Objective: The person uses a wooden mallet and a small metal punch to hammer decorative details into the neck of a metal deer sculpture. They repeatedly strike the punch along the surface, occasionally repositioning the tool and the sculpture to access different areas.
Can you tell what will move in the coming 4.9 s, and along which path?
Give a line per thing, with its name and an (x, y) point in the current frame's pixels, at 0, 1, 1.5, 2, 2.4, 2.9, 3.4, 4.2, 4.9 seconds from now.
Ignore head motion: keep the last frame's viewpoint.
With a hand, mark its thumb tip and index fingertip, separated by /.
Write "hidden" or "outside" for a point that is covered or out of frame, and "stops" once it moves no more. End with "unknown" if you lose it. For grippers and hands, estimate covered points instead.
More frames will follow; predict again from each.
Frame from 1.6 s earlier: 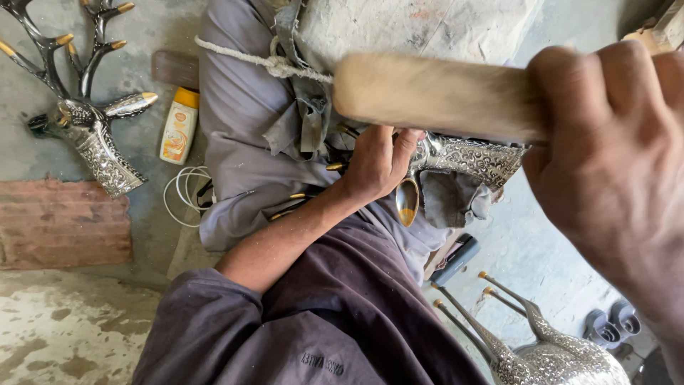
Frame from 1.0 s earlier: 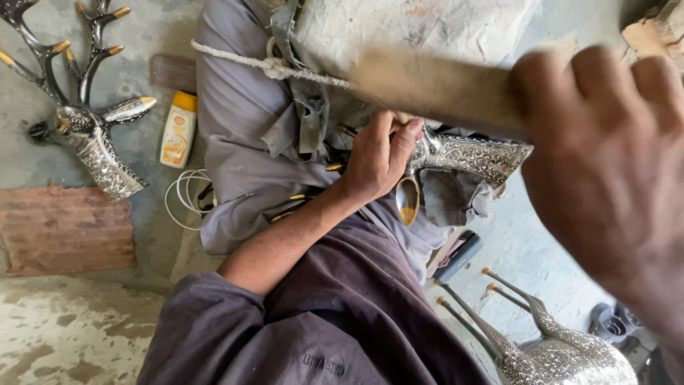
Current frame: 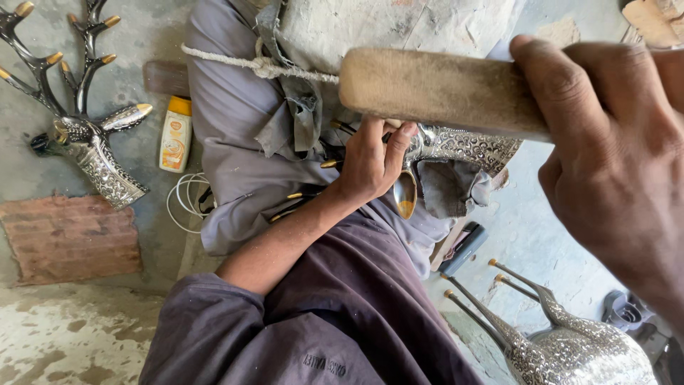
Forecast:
wooden mallet: (470, 94) (472, 69) (478, 97) (475, 101) (503, 58) (478, 125) (485, 124) (487, 132) (494, 117)
small metal punch: (392, 125) (395, 114) (398, 122) (396, 120) (390, 113) (396, 126) (402, 139) (398, 136) (396, 133)
left hand: (408, 127)/(401, 118) (411, 128)/(403, 120) (411, 127)/(404, 115) (407, 126)/(403, 119) (403, 125)/(398, 116) (409, 146)/(402, 130) (414, 147)/(407, 137) (414, 149)/(410, 137) (406, 143)/(404, 133)
right hand: (571, 102)/(541, 49) (551, 99)/(534, 61) (554, 110)/(543, 72) (543, 107)/(535, 84) (531, 94)/(523, 67) (576, 138)/(554, 100) (558, 136)/(550, 110) (565, 144)/(558, 126) (542, 147)/(548, 131)

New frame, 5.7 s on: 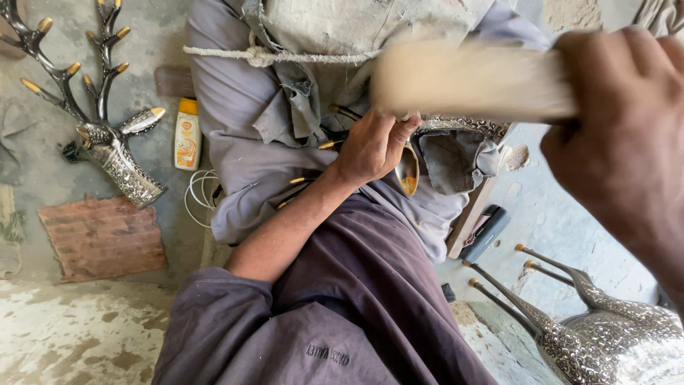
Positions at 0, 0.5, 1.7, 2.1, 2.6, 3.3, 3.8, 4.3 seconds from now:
wooden mallet: (497, 82) (511, 84) (496, 102) (501, 102) (517, 138) (535, 148) (560, 128) (511, 188)
small metal punch: hidden hidden hidden hidden hidden hidden (352, 91) (350, 31)
left hand: (416, 123)/(412, 108) (415, 124)/(413, 101) (411, 118)/(409, 99) (405, 124)/(403, 116) (412, 143)/(420, 126) (411, 143)/(418, 124) (371, 99)/(365, 86) (399, 42)/(353, 21)
right hand: (573, 98)/(573, 66) (571, 92)/(568, 61) (555, 108)/(575, 89) (580, 115)/(598, 94) (568, 133)/(591, 115) (562, 118)/(578, 99) (595, 165)/(619, 141) (487, 214)/(504, 209)

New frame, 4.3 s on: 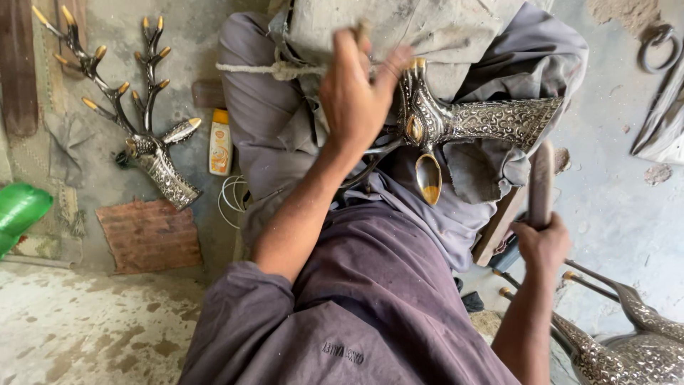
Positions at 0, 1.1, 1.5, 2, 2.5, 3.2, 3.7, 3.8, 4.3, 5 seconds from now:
wooden mallet: (541, 195) (493, 242) stops
small metal punch: (363, 45) (303, 115) (284, 145) (174, 152) (465, 157) (337, 126) (343, 136) (342, 133) (315, 116) (254, 170)
engraved metal deer head with antlers: (423, 121) (418, 122) (410, 125) (564, 173) (525, 204) (371, 186) (369, 178) (369, 173) (379, 185) (391, 178)
beige canvas cloth with rope: (401, 30) (401, 30) (401, 30) (401, 30) (401, 30) (401, 30) (401, 30) (401, 30) (401, 30) (358, 61)
left hand: (411, 54)/(367, 34) (319, 113)/(311, 123) (297, 142)/(287, 154) (211, 142)/(223, 148) (490, 162)/(481, 147) (348, 132)/(338, 129) (351, 139)/(337, 134) (351, 136)/(337, 131) (333, 119)/(319, 118) (269, 176)/(261, 175)
right hand: (514, 222)/(534, 216) (443, 157)/(474, 112) (404, 154)/(439, 96) (577, 193)/(592, 156) (521, 202)/(537, 184) (413, 212)/(381, 204) (411, 206)/(414, 198) (435, 199)/(441, 192) (377, 204)/(389, 196) (408, 191)/(401, 194)

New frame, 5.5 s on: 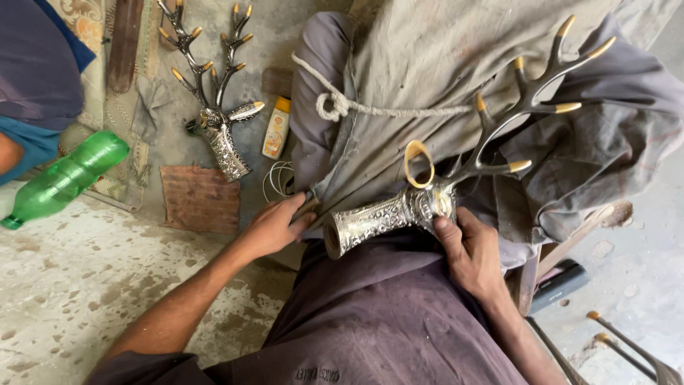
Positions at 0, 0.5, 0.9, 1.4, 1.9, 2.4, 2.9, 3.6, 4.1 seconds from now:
wooden mallet: (527, 283) (527, 283) (527, 283) (527, 283) (527, 283) (527, 283) (527, 283) (681, 250) outside
small metal punch: (306, 205) (272, 162) (225, 87) (265, 113) (302, 138) (337, 160) (387, 118) (550, 71) (557, 100)
engraved metal deer head with antlers: (431, 205) (441, 233) (440, 244) (475, 230) (424, 201) (416, 186) (428, 185) stops
beige canvas cloth with rope: (422, 91) (438, 89) (451, 75) (463, 96) (407, 98) (453, 49) stops
left hand: (313, 219)/(306, 211) (283, 167)/(272, 169) (232, 86)/(223, 90) (273, 191)/(270, 176) (277, 265)/(273, 256) (342, 169)/(329, 164) (399, 131)/(388, 117) (551, 108)/(565, 62) (554, 129)/(569, 86)
right hand: (441, 218)/(447, 230) (458, 247)/(460, 258) (455, 262)/(458, 275) (482, 249)/(469, 261) (423, 213)/(439, 228) (423, 203)/(433, 208) (563, 237)/(583, 239) (614, 258)/(662, 259) outside

